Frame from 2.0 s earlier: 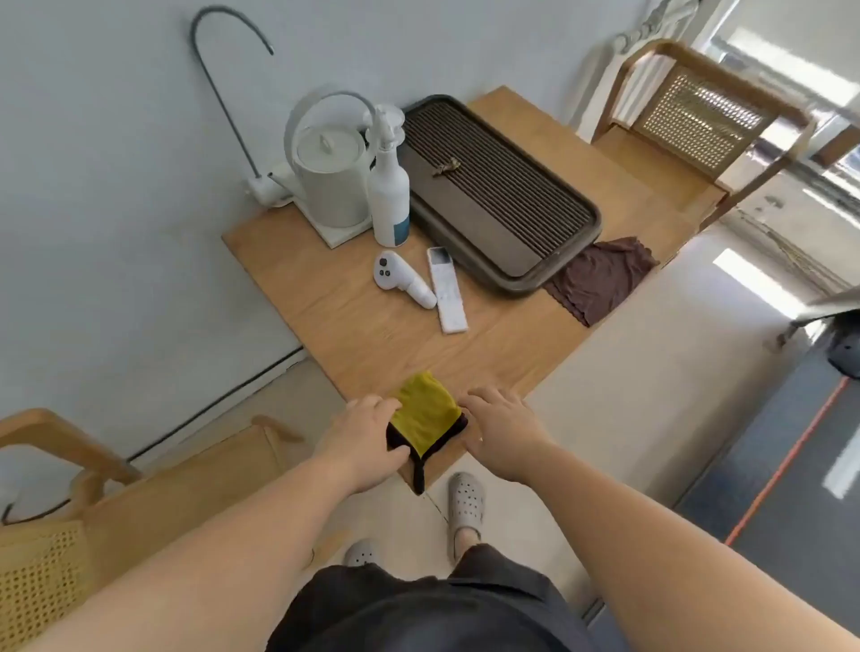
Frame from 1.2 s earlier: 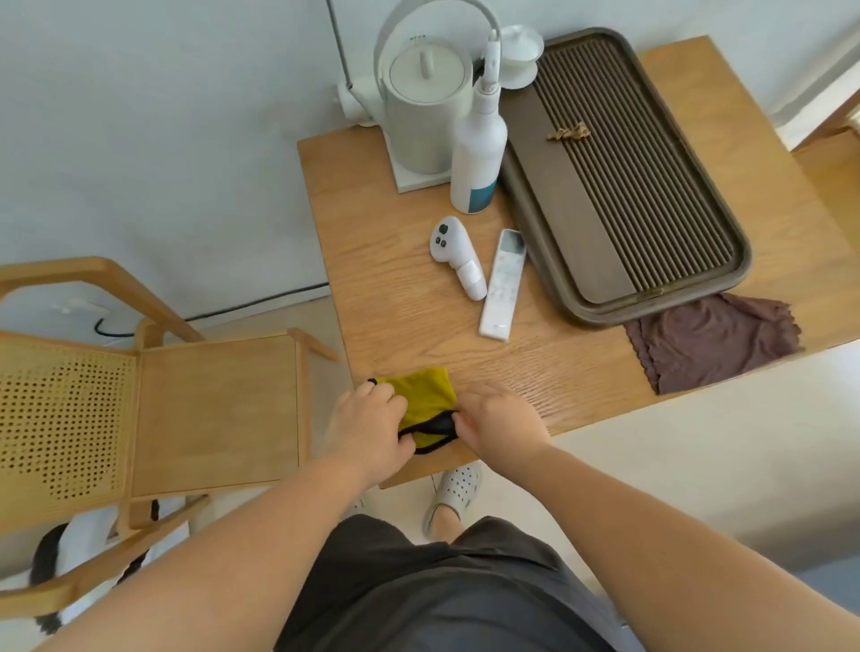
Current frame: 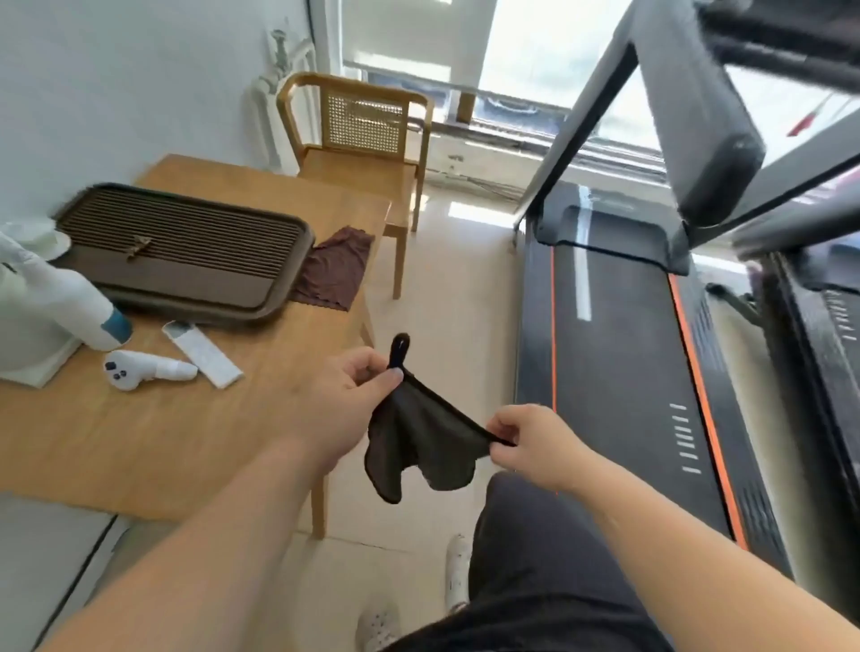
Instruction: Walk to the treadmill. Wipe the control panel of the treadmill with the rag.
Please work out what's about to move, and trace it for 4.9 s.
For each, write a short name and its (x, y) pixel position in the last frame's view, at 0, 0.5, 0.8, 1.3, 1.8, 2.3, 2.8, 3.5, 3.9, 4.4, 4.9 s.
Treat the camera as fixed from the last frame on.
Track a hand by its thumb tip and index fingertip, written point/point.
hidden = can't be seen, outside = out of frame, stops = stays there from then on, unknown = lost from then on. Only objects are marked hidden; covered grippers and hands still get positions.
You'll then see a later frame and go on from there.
yellow and dark gray rag: (422, 436) (595, 409) (766, 380) outside outside outside outside outside outside outside outside
left hand: (398, 369)/(403, 384) (549, 369)/(559, 375) (705, 348)/(711, 350) outside outside outside outside outside (826, 10)/(795, 12) stops
right hand: (493, 450)/(496, 453) (651, 438)/(652, 436) (799, 391)/(806, 386) outside outside outside outside outside outside outside outside

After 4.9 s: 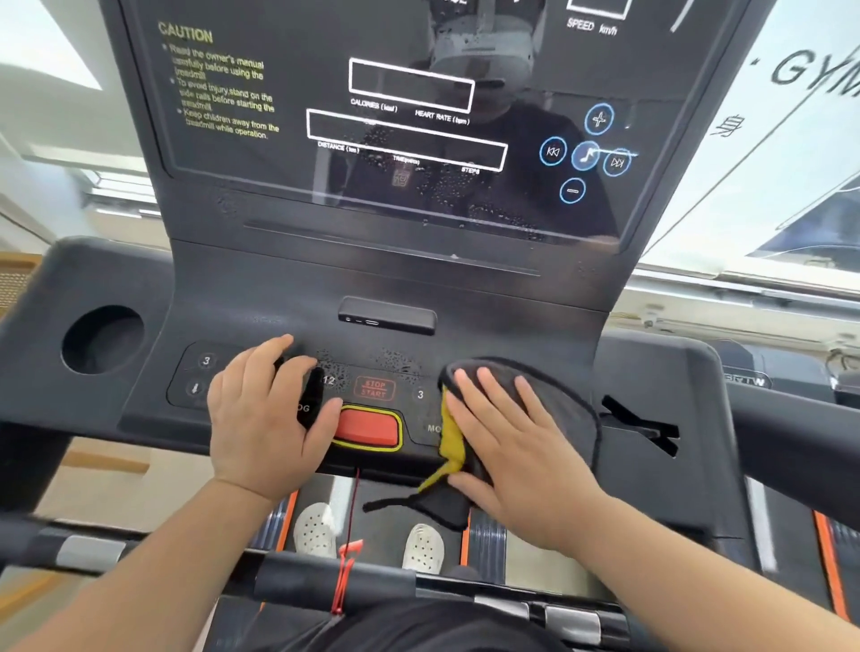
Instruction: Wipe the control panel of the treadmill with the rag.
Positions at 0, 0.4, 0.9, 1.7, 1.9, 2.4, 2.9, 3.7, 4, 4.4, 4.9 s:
yellow and dark gray rag: (513, 433) (526, 399) (565, 426) (526, 398) (515, 391) (474, 392) (515, 378) (491, 428) (545, 421) (400, 409) (328, 388)
left hand: (330, 395)/(303, 368) (330, 396)/(305, 374) (328, 395)/(305, 372) (330, 393)/(305, 373) (329, 394)/(304, 373) (328, 393)/(305, 373) (326, 395)/(304, 375) (325, 396)/(305, 373) (320, 405)/(307, 377) (166, 390)/(160, 355) (130, 380)/(137, 348)
right hand: (451, 471)/(453, 393) (455, 371)/(525, 310) (504, 435)/(518, 355) (425, 405)/(487, 310) (416, 436)/(479, 356) (419, 416)/(427, 344) (449, 377)/(496, 313) (441, 485)/(445, 409) (481, 398)/(545, 356) (335, 409)/(397, 353) (254, 368)/(341, 326)

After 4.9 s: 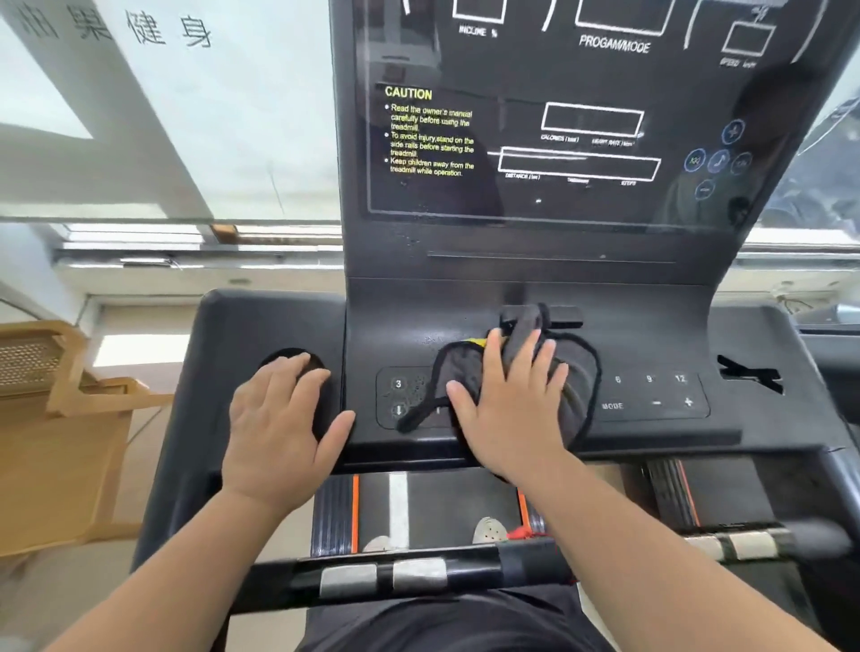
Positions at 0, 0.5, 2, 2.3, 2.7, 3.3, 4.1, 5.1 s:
yellow and dark gray rag: (519, 387) (501, 397) (431, 396) (413, 426) (439, 392) (481, 403) (456, 403) (441, 425)
left hand: (342, 413)/(319, 385) (300, 400)/(277, 368) (273, 385)/(272, 370) (280, 385)/(273, 367) (281, 389)/(276, 373) (286, 389)/(278, 373) (287, 391)/(278, 374) (293, 391)/(279, 375)
right hand: (458, 380)/(500, 333) (437, 412)/(489, 334) (359, 368)/(398, 315) (357, 472)/(346, 400) (383, 370)/(418, 309) (426, 389)/(462, 334) (391, 403)/(423, 331) (411, 474)/(392, 404)

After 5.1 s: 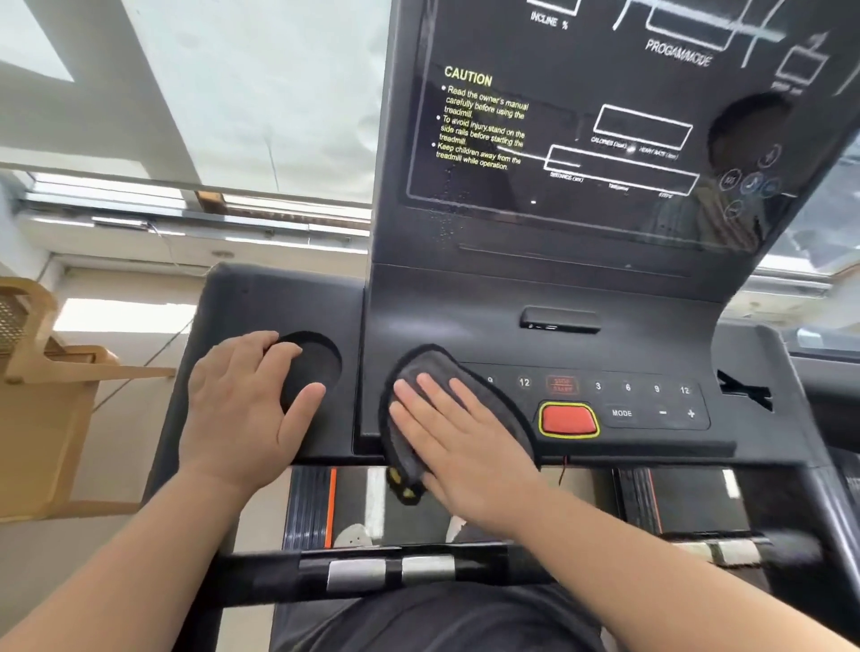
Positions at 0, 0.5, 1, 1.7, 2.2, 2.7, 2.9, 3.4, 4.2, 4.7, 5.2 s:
yellow and dark gray rag: (454, 422) (423, 401) (458, 380) (429, 355) (471, 260) (506, 26) (483, 193) outside outside (531, 162) (465, 136)
left hand: (310, 378)/(289, 359) (308, 375)/(286, 359) (304, 373)/(285, 352) (292, 356)/(278, 332) (386, 184)/(370, 132) (357, 126)/(363, 98) (348, 96)/(363, 90) (369, 98)/(403, 110) (339, 136)/(396, 142) (331, 115)/(400, 146) (373, 117)/(362, 116)
right hand: (421, 470)/(406, 397) (353, 456)/(363, 367) (399, 402)/(398, 307) (365, 353)/(372, 263) (423, 236)/(504, 175) (423, 49)/outside (437, 239)/(410, 146) outside outside (477, 180)/(456, 79) (406, 173)/(409, 34)

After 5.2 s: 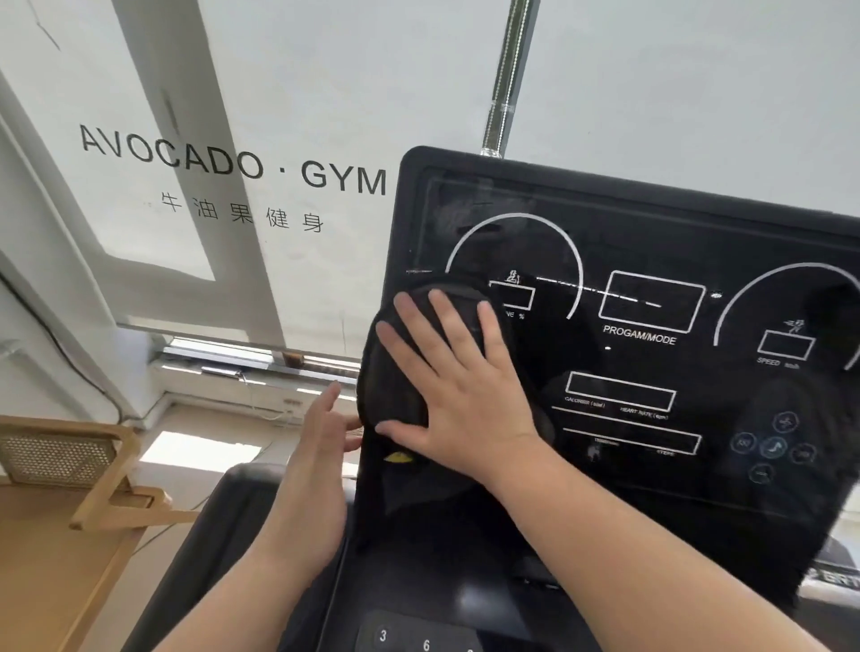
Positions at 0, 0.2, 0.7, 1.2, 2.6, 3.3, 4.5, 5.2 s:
yellow and dark gray rag: (441, 390) (531, 439) (494, 284) (618, 404) (499, 527) (666, 566) (755, 340) (753, 477)
left hand: (327, 411)/(349, 377) (396, 420)/(379, 370) (364, 415)/(373, 367) (402, 423)/(377, 373) (445, 538)/(421, 471) (506, 562)/(474, 488) (496, 450)/(462, 389) (608, 501)/(598, 438)
right hand: (388, 417)/(392, 319) (477, 453)/(501, 369) (423, 279)/(476, 176) (555, 385)/(608, 302) (448, 532)/(447, 468) (567, 532)/(610, 470) (662, 278)/(747, 200) (658, 466)/(680, 396)

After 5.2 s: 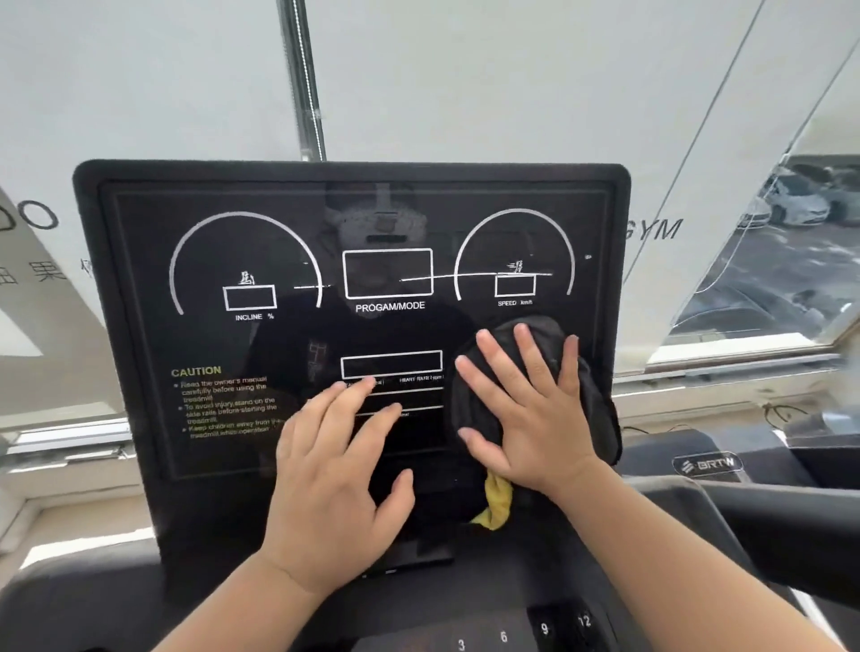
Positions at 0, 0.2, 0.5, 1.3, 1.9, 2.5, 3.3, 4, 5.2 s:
yellow and dark gray rag: (532, 409) (572, 321) (526, 322) (532, 294) (533, 296) (373, 464) (254, 577) (187, 590) outside
left hand: (399, 472)/(387, 415) (404, 471)/(387, 413) (400, 470)/(379, 413) (409, 457)/(386, 396) (387, 469)/(376, 408) (266, 539)/(244, 491) (211, 633)/(177, 604) (93, 563)/(68, 580) outside
right hand: (464, 423)/(460, 354) (516, 299)/(545, 222) (450, 305)/(475, 220) (466, 263)/(506, 185) (467, 257)/(524, 184) (296, 511)/(279, 431) (238, 553)/(205, 503) (240, 469)/(225, 459) outside/(314, 609)

